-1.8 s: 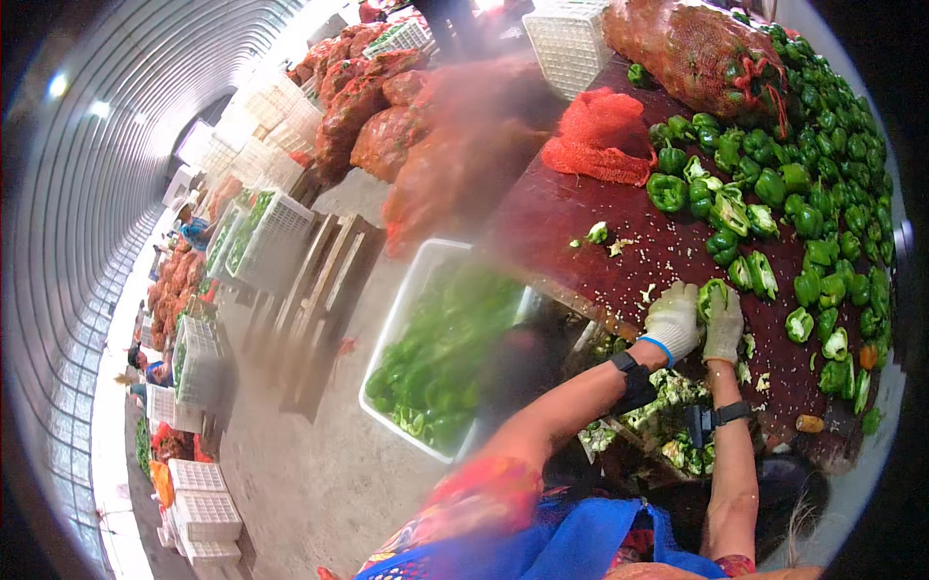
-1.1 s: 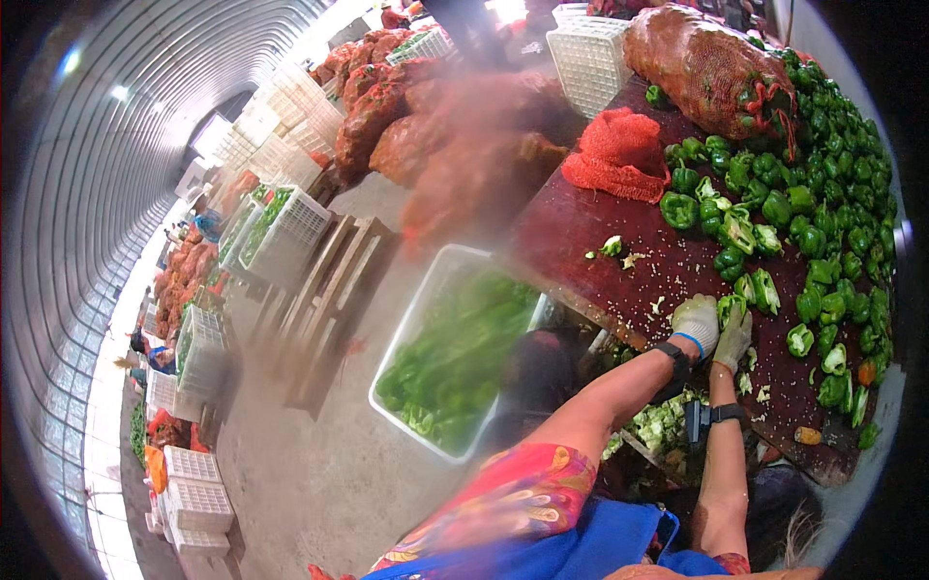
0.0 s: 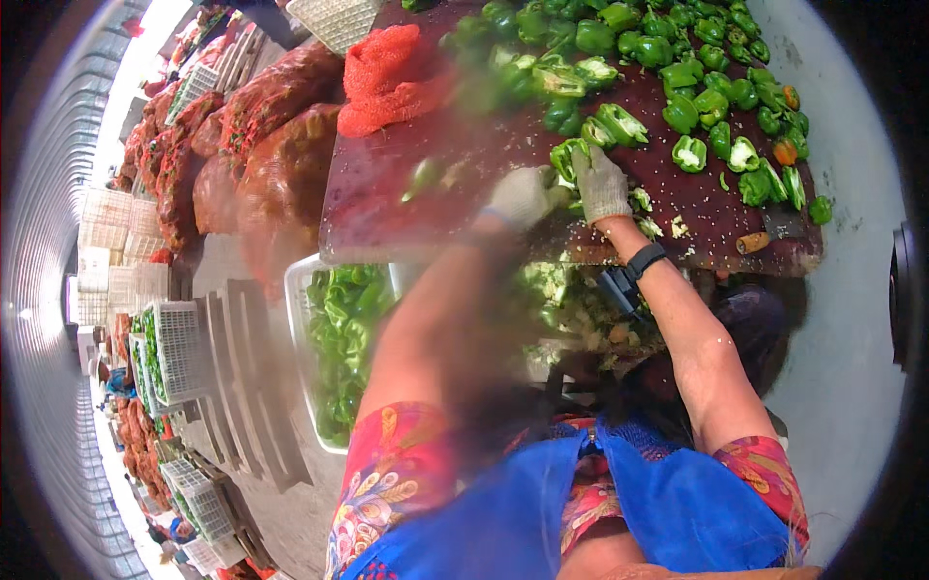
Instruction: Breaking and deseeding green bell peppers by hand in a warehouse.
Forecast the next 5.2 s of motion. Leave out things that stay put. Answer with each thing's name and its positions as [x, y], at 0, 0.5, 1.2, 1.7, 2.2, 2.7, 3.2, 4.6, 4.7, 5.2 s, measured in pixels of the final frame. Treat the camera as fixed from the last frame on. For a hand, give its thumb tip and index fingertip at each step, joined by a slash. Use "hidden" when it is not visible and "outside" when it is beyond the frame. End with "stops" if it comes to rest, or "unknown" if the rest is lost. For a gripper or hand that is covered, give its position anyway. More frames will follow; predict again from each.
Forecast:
split green bell pepper: [568, 159] [568, 180] [582, 177] [603, 160] [590, 178] [592, 179] [580, 174] [578, 210] [519, 231] [328, 333]
pepper core with green rim: hidden [516, 179] [520, 154] stops
left hand: [566, 192]/[553, 184] [522, 204]/[530, 179] [571, 200]/[547, 200] [581, 183]/[576, 189] [604, 230]/[600, 232] [590, 223]/[579, 216] [589, 233]/[585, 205] [555, 202]/[530, 171] [497, 220]/[497, 184] [304, 316]/[312, 313]
right hand: [573, 159]/[580, 150] [586, 159]/[593, 145] [603, 175]/[596, 148] [616, 180]/[608, 156] [612, 183]/[609, 161] [613, 183]/[602, 146] [585, 165]/[600, 142] [576, 170]/[578, 152] [511, 202]/[496, 178] [422, 290]/[408, 269]

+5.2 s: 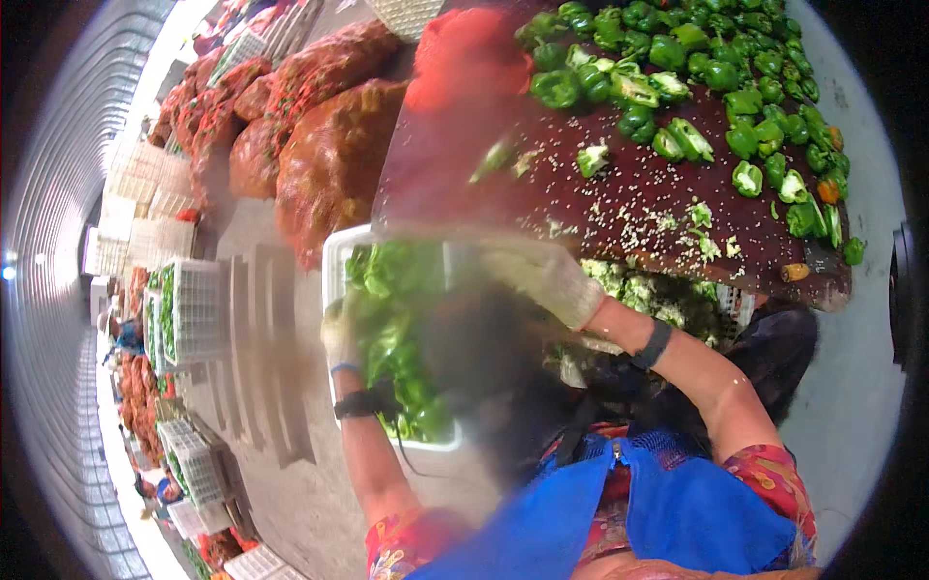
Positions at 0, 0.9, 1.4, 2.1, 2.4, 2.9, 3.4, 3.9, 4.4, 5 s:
large green bell pepper: [634, 88] [623, 76] [630, 82] [646, 120] [670, 177] [662, 182] [657, 189] [656, 204] [682, 198] [756, 229]
round seedy pepper core: hidden hidden hidden hidden hidden hidden hidden [605, 207] [604, 206] [652, 186]
left hand: [350, 286]/[356, 284] [634, 91]/[627, 76] [616, 108]/[610, 93] [666, 158]/[667, 131] [681, 182]/[671, 171] [656, 193]/[650, 177] [650, 196]/[639, 190] [608, 217]/[614, 204] [615, 210]/[614, 202] [711, 224]/[731, 173]
right hand: [495, 272]/[482, 248] [671, 184]/[664, 178] [667, 189]/[660, 185] [704, 134]/[676, 127] [671, 128]/[646, 112] [656, 186]/[678, 191] [652, 184]/[651, 195] [666, 209]/[657, 192] [694, 199]/[687, 184] [732, 230]/[746, 183]

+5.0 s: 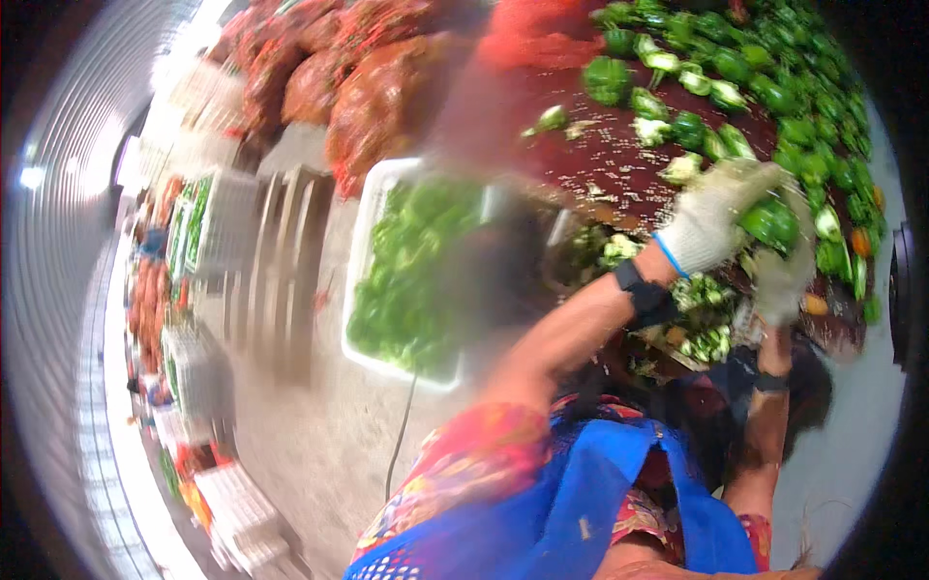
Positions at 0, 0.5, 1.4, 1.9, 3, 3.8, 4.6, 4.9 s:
large green bell pepper: [768, 223] [706, 189] [464, 211] [673, 253] [680, 257] [670, 261] [682, 275] [664, 264]
left hand: [725, 209]/[748, 163] [698, 223]/[708, 203] [490, 250]/[492, 249] [644, 241]/[640, 222] [681, 313]/[675, 303] [653, 294]/[647, 288] [603, 321]/[602, 302] [661, 304]/[652, 293]
right hand: [745, 221]/[763, 178] [726, 215]/[727, 193] [713, 231]/[702, 205] [685, 246]/[672, 226] [700, 260]/[691, 239] [680, 271]/[683, 262] [694, 278]/[698, 258] [671, 284]/[671, 258]

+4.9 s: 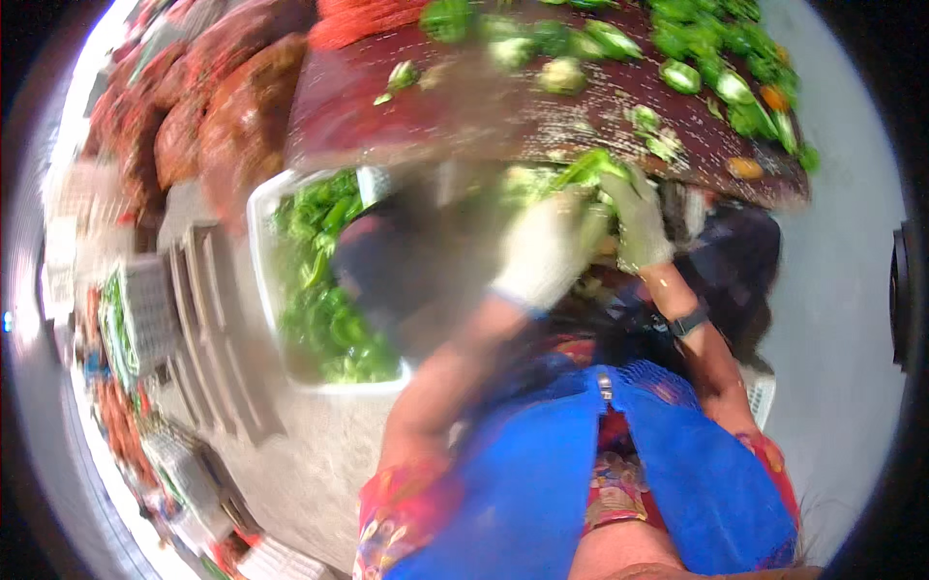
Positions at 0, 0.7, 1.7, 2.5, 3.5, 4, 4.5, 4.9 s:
large green bell pepper: [592, 177] [579, 182] [404, 322] [292, 352] hidden hidden hidden hidden
round seedy pepper core: [562, 77] [562, 77] [562, 77] [562, 77] [562, 77] [564, 87] [601, 115] [600, 117]
left hand: [600, 219]/[587, 211] [535, 237]/[525, 211] [373, 315]/[404, 275] [308, 358]/[283, 366] [556, 155]/[549, 132] [581, 98]/[551, 88] [614, 127]/[590, 102] [610, 124]/[596, 112]
right hand: [606, 197]/[598, 170] [613, 134]/[575, 130] [436, 295]/[411, 285] [590, 156]/[571, 150] [664, 168]/[649, 170] [627, 118]/[602, 133] [611, 124]/[618, 100] [609, 128]/[602, 116]

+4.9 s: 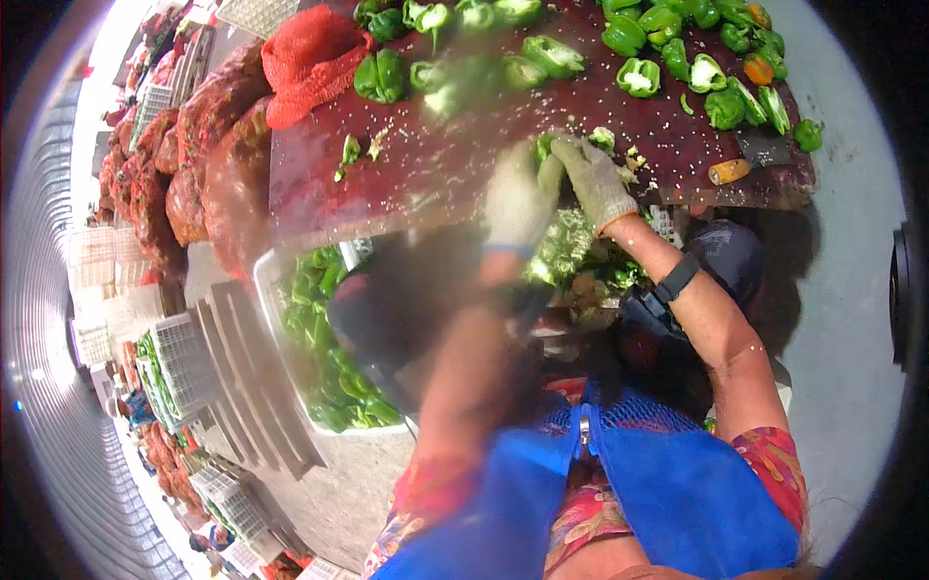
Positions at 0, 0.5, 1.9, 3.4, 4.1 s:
round seedy pepper core: [546, 149] [555, 155] [562, 151] [563, 140] [564, 148]
left hand: [551, 161]/[538, 146] [536, 148]/[531, 145] [575, 159]/[551, 138] [566, 144]/[554, 128] [540, 150]/[542, 133]
right hand: [560, 156]/[554, 142] [570, 145]/[559, 130] [568, 144]/[563, 134] [566, 136]/[557, 119] [599, 165]/[579, 119]

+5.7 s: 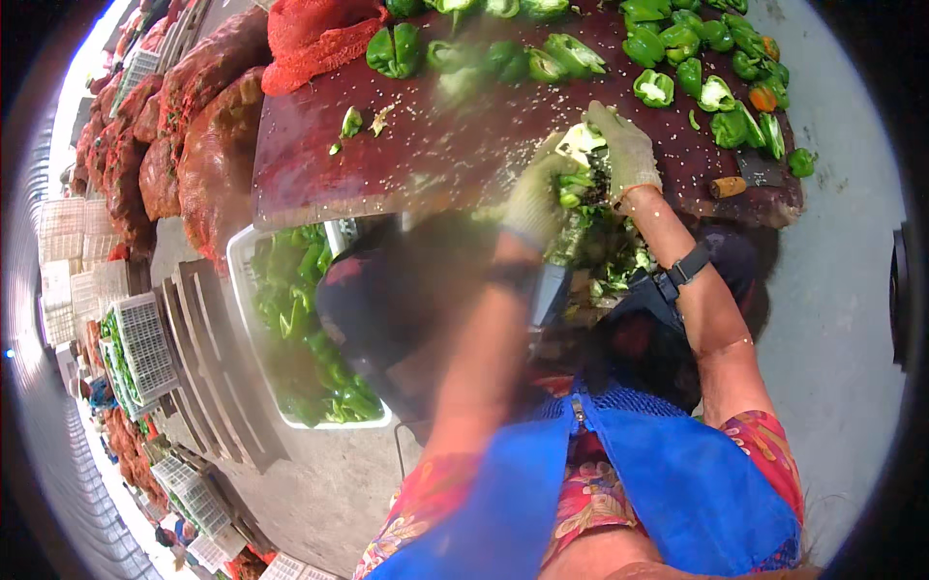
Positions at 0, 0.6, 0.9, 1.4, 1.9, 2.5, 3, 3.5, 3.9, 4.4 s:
pepper core with green rim: [459, 84] [459, 84] [459, 84] [459, 84] [459, 84] [472, 85] [478, 85] [478, 90] [508, 169] [531, 201]
round seedy pepper core: [579, 149] [522, 199] hidden hidden hidden hidden hidden hidden hidden hidden
left hand: [569, 165]/[564, 139] [503, 216]/[495, 163] [520, 247]/[513, 185] [254, 286]/[240, 273] [289, 256]/[286, 246] [305, 198]/[304, 209] [477, 105]/[478, 94] [486, 103]/[483, 93] [507, 183]/[492, 143] [535, 206]/[537, 187]
right hand: [591, 121]/[587, 111] [579, 160]/[577, 140] [538, 218]/[530, 195] [615, 193]/[604, 219] [595, 262]/[594, 258] [482, 84]/[482, 72] [480, 106]/[485, 105] [493, 110]/[493, 88] [507, 172]/[497, 146] [543, 212]/[533, 189]

